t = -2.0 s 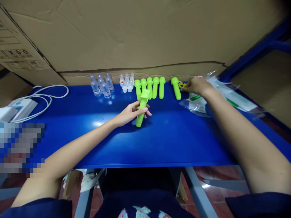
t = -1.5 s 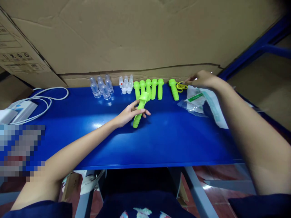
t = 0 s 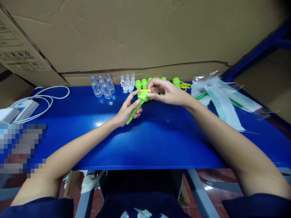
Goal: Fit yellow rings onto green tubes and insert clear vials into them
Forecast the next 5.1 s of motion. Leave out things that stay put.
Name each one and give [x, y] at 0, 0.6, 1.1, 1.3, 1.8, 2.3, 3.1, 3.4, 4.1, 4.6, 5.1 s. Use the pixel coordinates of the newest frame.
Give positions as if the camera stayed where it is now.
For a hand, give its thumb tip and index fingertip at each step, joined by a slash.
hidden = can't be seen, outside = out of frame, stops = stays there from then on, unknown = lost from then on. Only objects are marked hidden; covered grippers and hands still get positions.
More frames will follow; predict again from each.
green plastic tube: [137, 107] [132, 115] [129, 115] [126, 114] [127, 108] [127, 109] [125, 110] [125, 111] [128, 111] [125, 111] [133, 95]
yellow ring: [144, 91] [141, 98] [139, 99] [136, 99] [136, 93] [137, 92] [133, 95] [133, 95] [135, 97] [133, 97] [138, 88]
left hand: [144, 99]/[142, 91] [145, 102]/[137, 101] [146, 107]/[134, 99] [142, 108]/[131, 97] [134, 84]/[134, 93] [132, 85]/[133, 90] [132, 87]/[133, 94] [133, 84]/[135, 90] [135, 86]/[132, 94] [133, 88]/[130, 93] [150, 97]/[136, 84]
right hand: [145, 99]/[149, 93] [143, 101]/[148, 100] [140, 102]/[145, 101] [137, 102]/[142, 101] [135, 97]/[139, 96] [139, 97]/[141, 96] [134, 103]/[137, 102] [132, 104]/[135, 104] [134, 101]/[139, 101] [133, 100]/[136, 102] [138, 116]/[125, 103]

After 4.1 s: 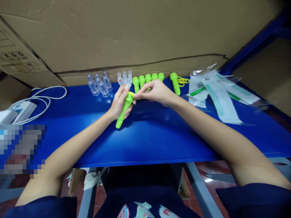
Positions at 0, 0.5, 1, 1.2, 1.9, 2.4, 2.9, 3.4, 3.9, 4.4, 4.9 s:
green plastic tube: [125, 109] [123, 109] [130, 92] [133, 90] [142, 99] [144, 98] [143, 98] [143, 100] [142, 100] [142, 99] [145, 99]
yellow ring: [132, 94] [130, 94] [135, 85] [138, 80] [139, 82] [142, 82] [141, 82] [138, 85] [138, 86] [138, 86] [141, 85]
left hand: [131, 83]/[129, 92] [130, 86]/[126, 91] [147, 93]/[132, 81] [150, 85]/[136, 77] [136, 84]/[133, 88] [137, 85]/[136, 88] [136, 86]/[135, 87] [135, 86]/[134, 86] [133, 84]/[134, 84] [134, 86]/[134, 88] [136, 87]/[136, 87]
right hand: [131, 98]/[137, 98] [131, 97]/[134, 99] [136, 113]/[123, 101] [127, 109]/[125, 95] [139, 103]/[137, 95] [141, 103]/[141, 96] [141, 103]/[141, 96] [141, 105]/[140, 99] [140, 105]/[139, 99] [140, 105]/[140, 98] [142, 105]/[142, 98]

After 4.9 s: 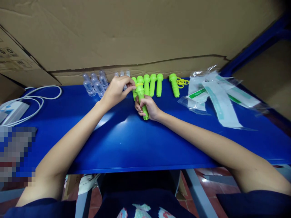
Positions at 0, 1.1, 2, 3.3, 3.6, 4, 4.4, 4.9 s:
green plastic tube: [142, 101] [143, 100] [140, 101] [139, 98] stops
yellow ring: [139, 86] [139, 86] [138, 86] [135, 88] [132, 88] [131, 88] [132, 88] [134, 89]
left hand: [134, 89]/[133, 88] [132, 87]/[134, 90] [132, 87]/[132, 86] [130, 88]/[128, 91] [128, 88]/[126, 89] [125, 89]/[123, 93] [127, 89]/[127, 91] [130, 88]/[129, 91]
right hand: [140, 107]/[140, 100] [140, 106]/[140, 100] [132, 106]/[137, 99] [133, 102]/[136, 100] [134, 100]/[132, 97] [134, 102]/[133, 93] [134, 99]/[132, 93] [135, 98]/[136, 92]

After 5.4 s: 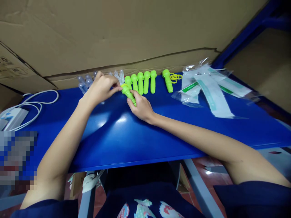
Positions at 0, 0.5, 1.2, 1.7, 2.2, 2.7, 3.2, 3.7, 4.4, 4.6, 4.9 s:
yellow ring: [125, 88] [125, 89] [125, 89] [126, 89] [128, 85] [124, 87] [125, 85] [128, 84] stops
left hand: [121, 87]/[117, 89] [121, 88]/[122, 89] [120, 89]/[124, 92] [121, 89]/[122, 93] [124, 88]/[124, 91] [120, 85]/[118, 87] [121, 88]/[121, 90] [127, 95]/[128, 96] [129, 83]/[125, 80] [128, 82]/[124, 82] [128, 84]/[125, 83]
right hand: [128, 99]/[128, 91] [129, 101]/[128, 90] [129, 103]/[128, 91] [130, 103]/[130, 89] [130, 99]/[128, 86] [131, 99]/[127, 86] [132, 103]/[127, 87] [133, 100]/[129, 84] stops

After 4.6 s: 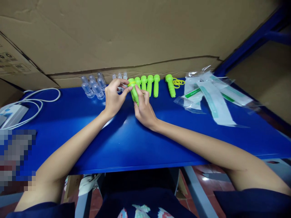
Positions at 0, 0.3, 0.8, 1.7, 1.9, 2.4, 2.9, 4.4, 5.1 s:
green plastic tube: [135, 95] [135, 95] [134, 95] [134, 95] [134, 95] [134, 96] [134, 97] [135, 99] [133, 102]
left hand: [133, 85]/[129, 84] [132, 87]/[129, 85] [133, 87]/[129, 88] [132, 87]/[129, 87] [132, 87]/[130, 88] [133, 87]/[131, 87] [131, 88]/[129, 89] [134, 88]/[141, 84] [136, 90]/[138, 85]
right hand: [136, 103]/[132, 86] [136, 103]/[132, 86] [136, 103]/[132, 87] [136, 103]/[131, 86] [135, 103]/[131, 86] [134, 105]/[131, 87] [133, 104]/[132, 88] [125, 103]/[129, 100] [123, 105]/[129, 104]

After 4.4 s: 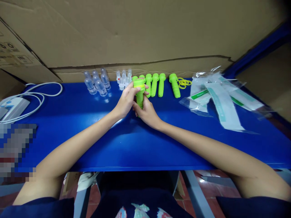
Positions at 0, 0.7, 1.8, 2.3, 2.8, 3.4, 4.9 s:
left hand: [139, 85]/[146, 81] [142, 87]/[144, 83] [135, 85]/[138, 84] [139, 87]/[145, 84] [141, 88]/[141, 87] [139, 84]/[140, 84] [138, 88]/[142, 89]

